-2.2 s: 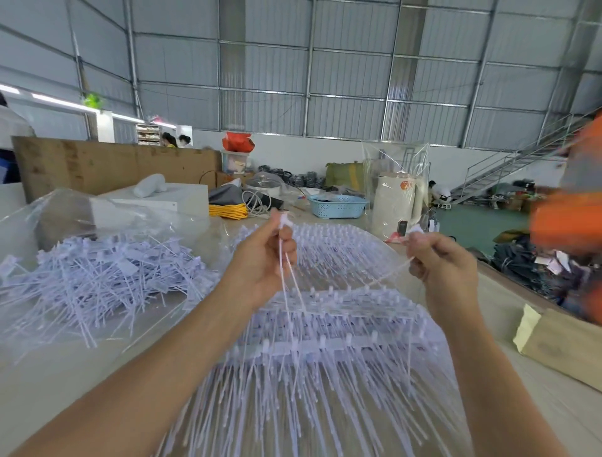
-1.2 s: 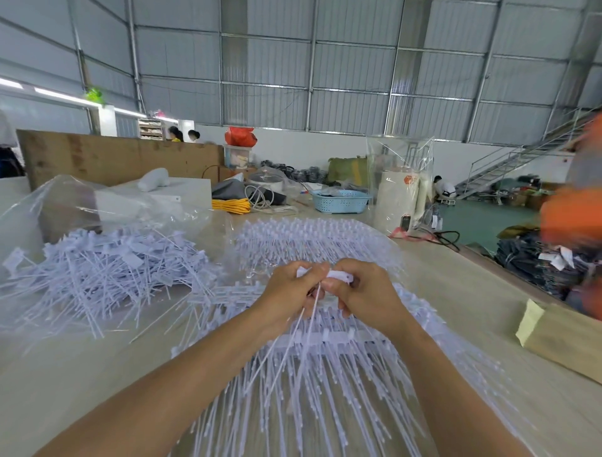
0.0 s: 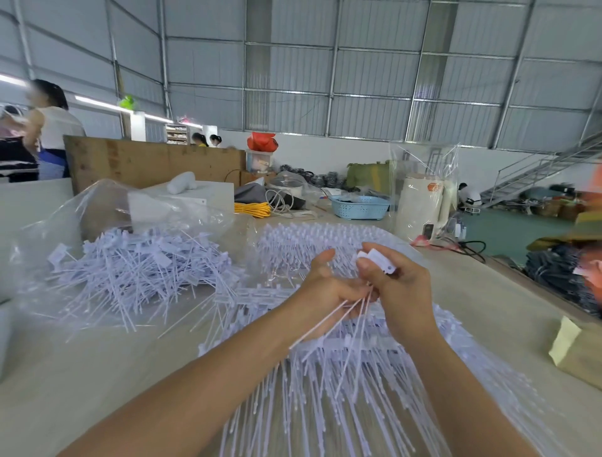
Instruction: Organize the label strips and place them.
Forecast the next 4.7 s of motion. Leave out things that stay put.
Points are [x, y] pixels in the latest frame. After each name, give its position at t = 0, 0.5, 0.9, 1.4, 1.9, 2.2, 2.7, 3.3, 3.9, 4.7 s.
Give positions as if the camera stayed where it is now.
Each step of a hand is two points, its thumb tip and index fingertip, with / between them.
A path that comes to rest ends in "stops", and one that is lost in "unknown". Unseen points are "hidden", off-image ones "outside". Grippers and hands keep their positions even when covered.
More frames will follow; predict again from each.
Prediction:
bunch of white plastic label ties: [369, 278] [383, 261] [170, 243] hidden hidden hidden hidden hidden hidden hidden
strip of white plastic label ties: hidden hidden [295, 302] [295, 302] [314, 298] [325, 252] [379, 298] [395, 323] [398, 325] [399, 329]
left hand: [367, 290]/[343, 247] [360, 273]/[366, 286] [177, 253]/[174, 261] [213, 251]/[212, 247] [262, 288]/[261, 286] [283, 230]/[278, 233] [310, 300]/[306, 291] [301, 291]/[310, 272] [306, 277]/[299, 300] [304, 272]/[290, 298]
right hand: [357, 260]/[360, 246] [378, 246]/[377, 238] [353, 265]/[353, 256] [339, 308]/[338, 300] [355, 312]/[353, 296] [378, 285]/[376, 265] [451, 314]/[432, 297] [309, 290]/[305, 297] [298, 295]/[291, 298] [301, 295]/[300, 304]

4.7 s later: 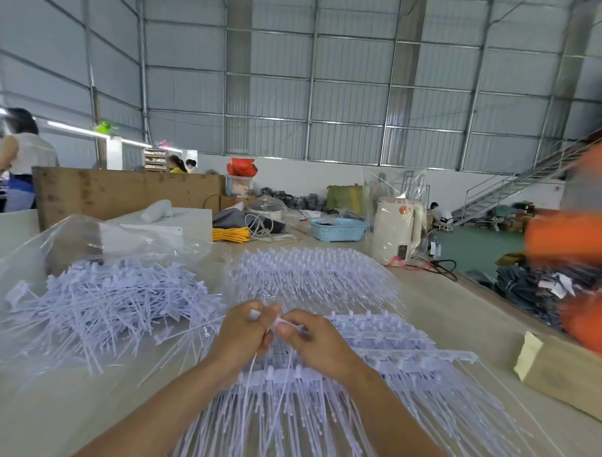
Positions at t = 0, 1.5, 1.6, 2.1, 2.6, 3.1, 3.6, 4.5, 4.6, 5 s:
strip of white plastic label ties: [372, 354] [364, 340] [366, 338] [377, 352] [385, 357] [384, 354] [402, 356] [409, 357] stops
small bunch of white plastic label ties: hidden hidden hidden [249, 316] [273, 321] [277, 320] [248, 294] [165, 257] hidden hidden
left hand: [279, 301]/[265, 328] [279, 310]/[266, 317] [273, 302]/[259, 310] [269, 309]/[274, 316] [296, 318]/[294, 326] [296, 302]/[291, 333] [276, 259]/[274, 280] [161, 265]/[162, 254] [157, 256]/[150, 234] [184, 266]/[180, 261]
right hand: [276, 324]/[276, 333] [271, 319]/[268, 322] [279, 317]/[274, 320] [296, 322]/[281, 318] [297, 327]/[304, 345] [294, 326]/[295, 337] [311, 330]/[322, 348] [304, 335]/[315, 349] stops

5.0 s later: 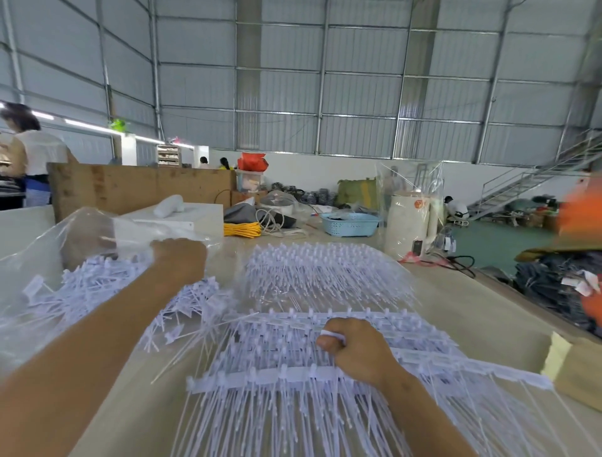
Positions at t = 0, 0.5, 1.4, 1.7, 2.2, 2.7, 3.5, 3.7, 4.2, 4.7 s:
strip of white plastic label ties: [433, 361] [441, 364] [402, 339] [403, 356] [400, 338] [397, 346] [403, 344] [412, 327] [412, 320] [397, 342]
small bunch of white plastic label ties: hidden hidden hidden hidden [283, 326] [294, 341] [305, 328] [297, 341] [297, 323] [300, 335]
left hand: [195, 262]/[191, 257] [337, 317]/[337, 336] [300, 279]/[327, 313] [311, 301]/[319, 338] [306, 304]/[291, 321] [310, 283]/[324, 326] [327, 310]/[320, 339] [326, 320]/[315, 335] [306, 305]/[313, 332] [310, 305]/[328, 342]
right hand: [319, 330]/[329, 348] [331, 333]/[335, 325] [319, 313]/[328, 324] [314, 327]/[325, 342] [312, 320]/[321, 328] [306, 324]/[319, 321] [321, 327]/[317, 335] [320, 330]/[321, 335] [331, 294]/[336, 304] [320, 343]/[317, 331]

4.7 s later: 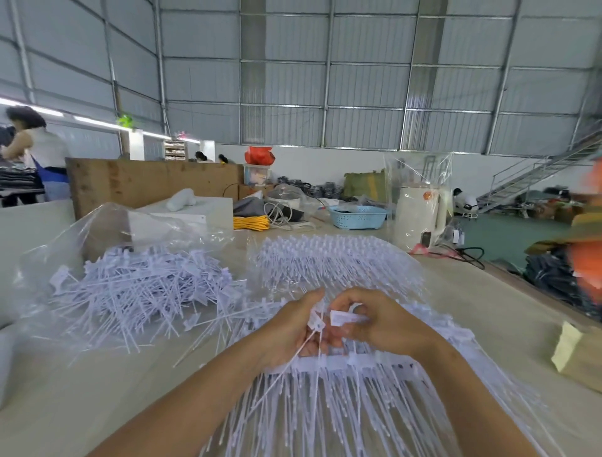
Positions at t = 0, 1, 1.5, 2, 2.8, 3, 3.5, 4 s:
strip of white plastic label ties: [409, 328] [387, 334] [385, 336] [396, 316] [394, 342] [397, 343] [398, 342] [391, 325]
small bunch of white plastic label ties: [314, 322] [299, 307] [291, 303] [296, 325] [226, 250] [224, 264] [155, 255] hidden
left hand: [323, 293]/[341, 329] [304, 266]/[323, 306] [317, 288]/[314, 314] [317, 308]/[310, 321] [226, 200]/[239, 220] [248, 276]/[240, 282] [185, 272]/[168, 246] [343, 282]/[329, 314]
right hand: [334, 329]/[331, 318] [309, 301]/[313, 294] [310, 310]/[312, 323] [312, 309]/[309, 303] [321, 318]/[329, 320] [319, 318]/[321, 308] [320, 317]/[329, 322] [343, 304]/[325, 285]

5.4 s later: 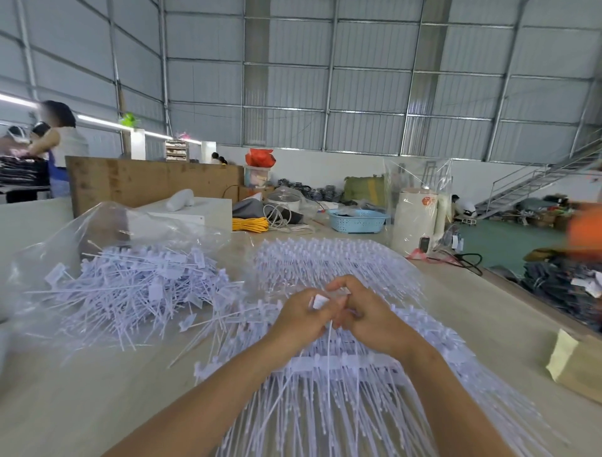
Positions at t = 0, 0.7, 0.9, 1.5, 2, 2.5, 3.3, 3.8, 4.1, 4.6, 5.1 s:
strip of white plastic label ties: [376, 328] [380, 326] [378, 317] [373, 299] [363, 308] [362, 309] [447, 257] [349, 311] [359, 307] [493, 184] [334, 314]
left hand: [342, 291]/[338, 315] [332, 304]/[328, 314] [329, 295]/[327, 307] [314, 281]/[318, 294] [339, 293]/[335, 305] [335, 292]/[339, 305] [321, 282]/[326, 295] [334, 279]/[355, 306] [341, 297]/[343, 309] [327, 301]/[340, 320] [335, 292]/[333, 307]
right hand: [330, 307]/[325, 293] [334, 316]/[335, 320] [329, 304]/[328, 307] [338, 295]/[343, 302] [339, 308]/[346, 312] [341, 309]/[346, 318] [425, 246]/[419, 249] [347, 307]/[336, 310] [341, 307]/[342, 304] [493, 185]/[491, 197] [332, 300]/[341, 325]

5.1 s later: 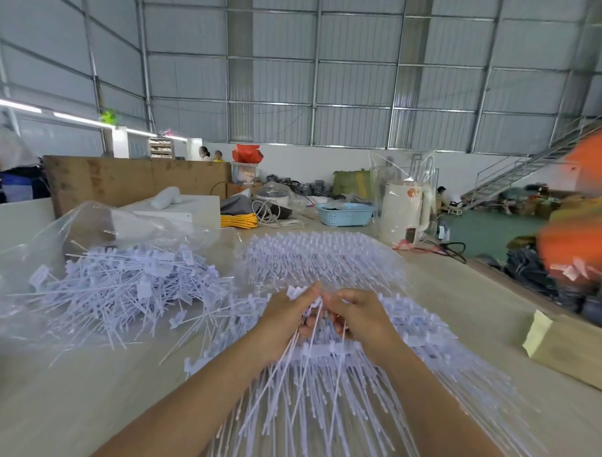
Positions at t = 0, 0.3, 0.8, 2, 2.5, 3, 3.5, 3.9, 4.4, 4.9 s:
strip of white plastic label ties: [322, 303] [322, 306] [320, 292] [333, 295] [333, 296] [357, 278] [192, 231] [107, 246] hidden hidden
left hand: [322, 283]/[321, 297] [324, 285]/[321, 301] [327, 285]/[319, 291] [354, 281]/[326, 278] [339, 325]/[329, 280] [354, 308]/[349, 282] [196, 240]/[206, 246] [98, 251]/[91, 249] [133, 266]/[125, 252] [277, 370]/[277, 345]
right hand: [320, 290]/[328, 313] [323, 294]/[327, 317] [333, 280]/[329, 288] [335, 290]/[328, 292] [327, 286]/[325, 298] [349, 273]/[350, 274] [330, 303]/[339, 288] [326, 310]/[331, 294] [326, 316]/[329, 305] [327, 318]/[329, 311]

